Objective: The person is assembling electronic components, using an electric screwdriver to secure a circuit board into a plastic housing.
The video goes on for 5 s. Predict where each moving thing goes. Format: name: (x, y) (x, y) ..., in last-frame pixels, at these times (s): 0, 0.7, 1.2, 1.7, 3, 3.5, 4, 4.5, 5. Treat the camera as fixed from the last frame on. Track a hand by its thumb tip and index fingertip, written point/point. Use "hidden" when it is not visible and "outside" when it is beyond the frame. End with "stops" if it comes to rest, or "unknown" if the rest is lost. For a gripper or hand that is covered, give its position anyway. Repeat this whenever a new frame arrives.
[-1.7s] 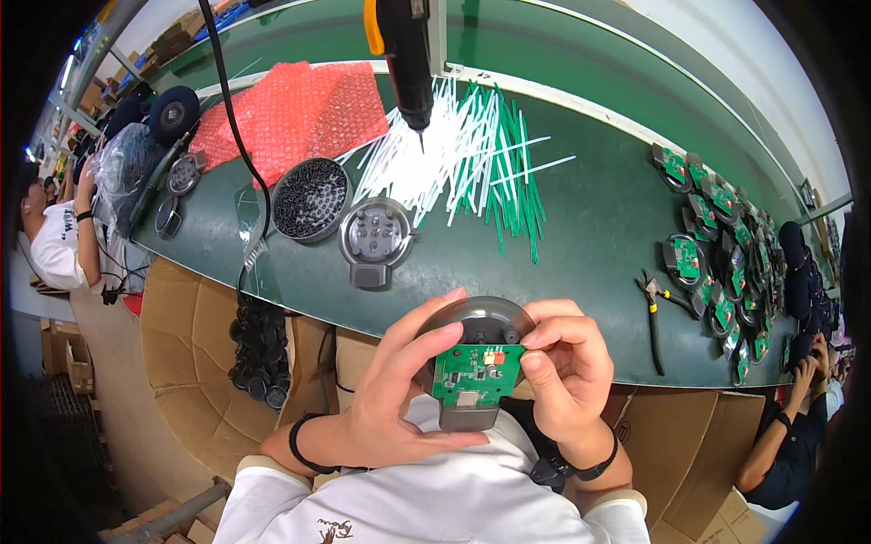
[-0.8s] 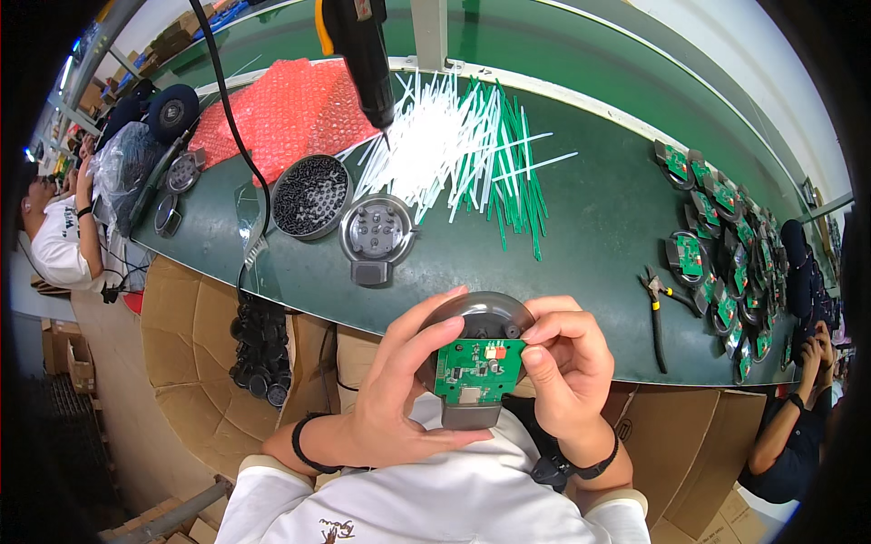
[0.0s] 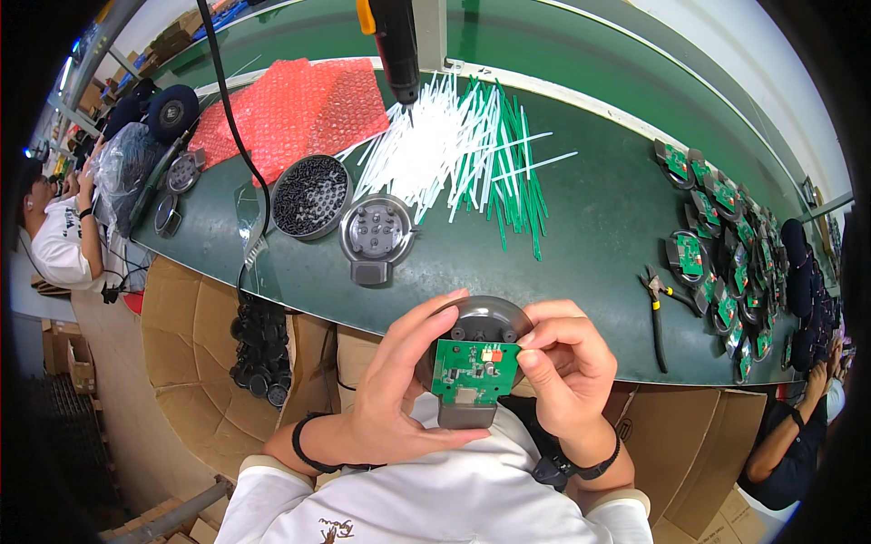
round dark housing with green circuit board: (474, 360) (477, 358) (476, 355) (477, 360) (475, 291) stops
black and yellow electric screwdriver: (392, 38) (392, 38) (392, 38) (392, 38) (392, 38) (392, 38) (527, 71) (643, 126) (642, 129)
left hand: (487, 436)/(458, 306) (485, 435)/(468, 301) (485, 433)/(462, 295) (486, 437)/(463, 300) (340, 208)/(338, 199) (338, 210)/(335, 202) (335, 212)/(331, 197) (312, 193)/(311, 193) (315, 197)/(317, 189)
right hand: (519, 351)/(524, 339) (523, 351)/(528, 338) (520, 348)/(526, 336) (520, 352)/(527, 338) (511, 242)/(521, 211) (339, 68)/outside (445, 113)/(463, 42) (735, 150)/(606, 95) (709, 132)/(612, 95)

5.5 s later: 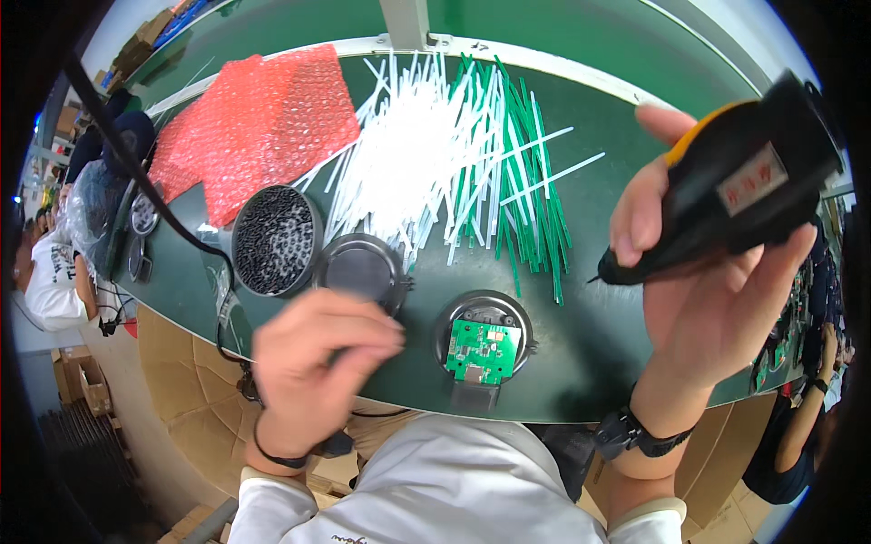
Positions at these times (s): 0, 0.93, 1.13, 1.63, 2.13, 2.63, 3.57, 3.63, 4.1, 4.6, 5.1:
black and yellow electric screwdriver: (721, 184) (731, 347) (718, 414) (705, 388) (689, 377) (686, 396) (665, 437) (653, 431) (640, 437) (663, 152) (685, 273)
small black screw: (351, 278) (498, 348) (472, 465) hidden hidden hidden hidden hidden hidden hidden hidden
left hand: (384, 333)/(383, 337) (486, 358)/(493, 339) (494, 369)/(497, 325) (481, 405)/(492, 327) (480, 400)/(494, 328) (480, 401)/(495, 329) (479, 397)/(494, 331) (479, 397)/(494, 330) (480, 394)/(494, 324) (478, 404)/(486, 314) (486, 422)/(493, 331)

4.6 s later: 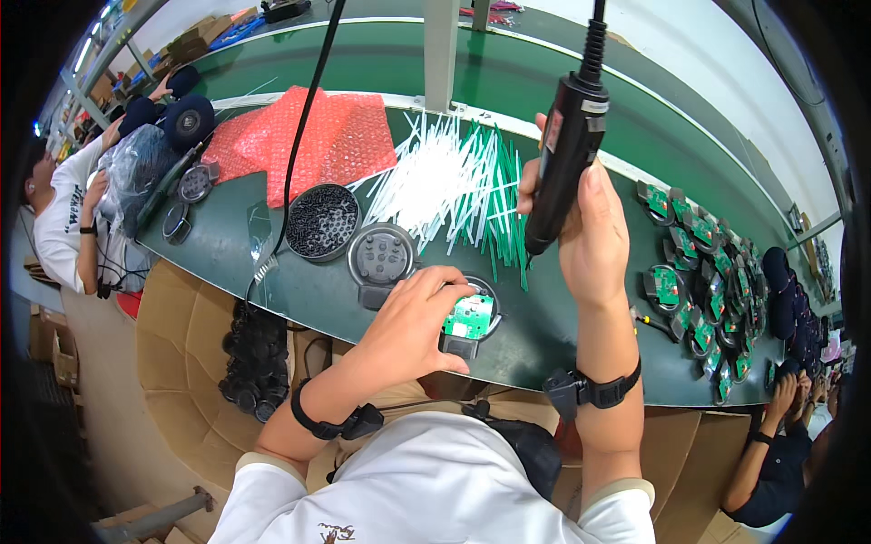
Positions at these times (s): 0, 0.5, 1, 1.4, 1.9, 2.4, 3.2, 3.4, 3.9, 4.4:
round dark housing with green circuit board: (468, 314) (465, 322) (465, 323) (464, 324) (471, 329) (462, 320) (472, 337) stops
black and yellow electric screwdriver: (565, 160) (571, 203) (564, 219) (559, 241) (596, 225) (551, 142) (556, 143) (556, 148) (559, 153) (559, 162)
left hand: (460, 371)/(472, 292) (466, 382)/(476, 302) (458, 370)/(477, 301) (457, 371)/(475, 305) (480, 315)/(482, 286) (451, 374)/(462, 303) (459, 395)/(479, 319) (463, 389)/(482, 321) stops
right hand: (593, 160)/(539, 132) (654, 200)/(490, 179) (649, 239)/(483, 213) (656, 257)/(485, 248) (696, 251)/(490, 189) (500, 194)/(519, 141) (505, 198)/(518, 143) (502, 199)/(516, 141) (498, 207)/(510, 150) (499, 211)/(511, 151)

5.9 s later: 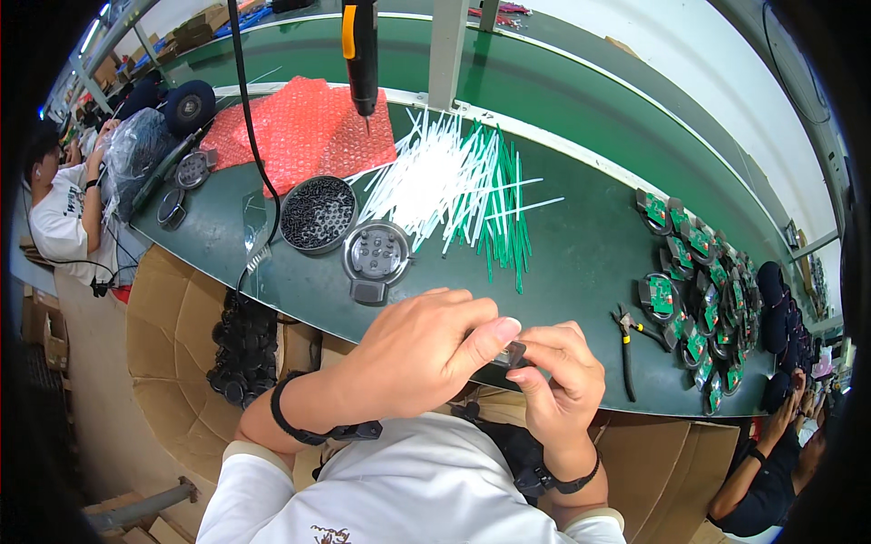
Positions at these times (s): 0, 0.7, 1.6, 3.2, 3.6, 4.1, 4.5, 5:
round dark housing with green circuit board: (506, 354) (503, 364) (502, 367) (487, 350) stops
left hand: (505, 326)/(482, 340) (501, 340)/(477, 346) (505, 344)/(482, 345) (498, 412)/(508, 327) (496, 414)/(507, 327) (495, 416)/(507, 325) (493, 421)/(511, 329) (492, 412)/(506, 334)
right hand: (499, 368)/(512, 345) (493, 381)/(505, 349) (491, 380)/(506, 349) (506, 375)/(530, 327) (505, 375)/(530, 326) (503, 376)/(526, 332) stops

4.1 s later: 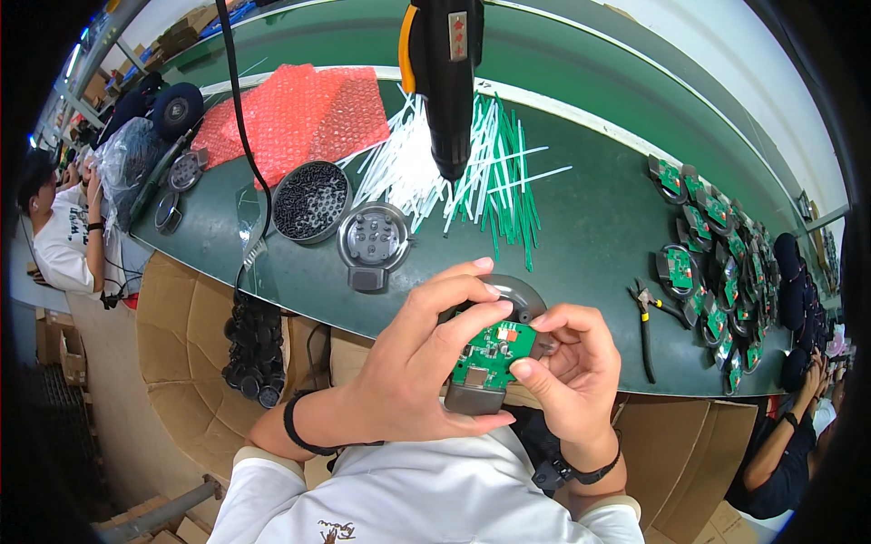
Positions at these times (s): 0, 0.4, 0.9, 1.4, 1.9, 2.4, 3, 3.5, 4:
round dark housing with green circuit board: (491, 345) (491, 346) (491, 345) (492, 344) (487, 345) (491, 346) (482, 345) (758, 357) hidden
left hand: (506, 408)/(513, 311) (503, 413)/(518, 317) (502, 403)/(513, 321) (503, 403)/(513, 318) (502, 416)/(524, 317) (497, 411)/(524, 316) (488, 418)/(502, 319) (451, 358)/(463, 337) (481, 356)/(491, 343)
right hand: (513, 365)/(536, 317) (514, 366)/(537, 317) (512, 364)/(536, 319) (512, 362)/(534, 318) (510, 362)/(534, 319) (512, 366)/(541, 313) (503, 363)/(519, 317) (761, 371)/(764, 372) (771, 366)/(776, 365)

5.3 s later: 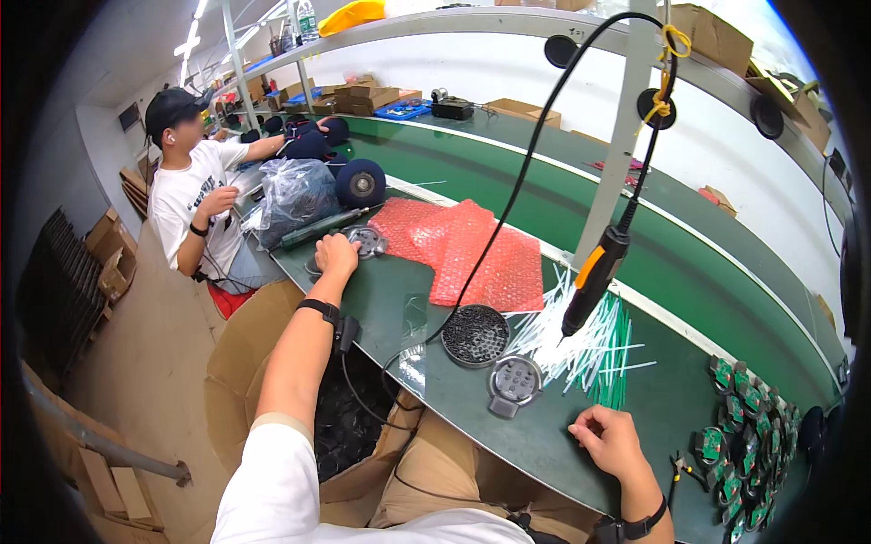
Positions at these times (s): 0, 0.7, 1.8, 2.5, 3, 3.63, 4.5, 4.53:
empty round gray plastic housing: (362, 242) (531, 449) (558, 429) (565, 423) (554, 423) (565, 430) stops
red bubble wrap bags: (465, 250) (465, 250) (465, 250) (458, 250) (420, 181) (556, 532) stops
left hand: (361, 243)/(343, 241) (518, 441)/(528, 414) (508, 411)/(514, 394) (448, 261)/(431, 248) (386, 192)/(392, 178) (531, 535)/(544, 496) (573, 498)/(633, 482) (574, 494)/(635, 480)
right hand: (574, 428)/(583, 428) (573, 419)/(576, 414) (578, 428)/(587, 418) (585, 426)/(593, 417) (577, 423)/(586, 414) (558, 540)/(592, 508) (568, 543)/(588, 537) (559, 540)/(580, 535)

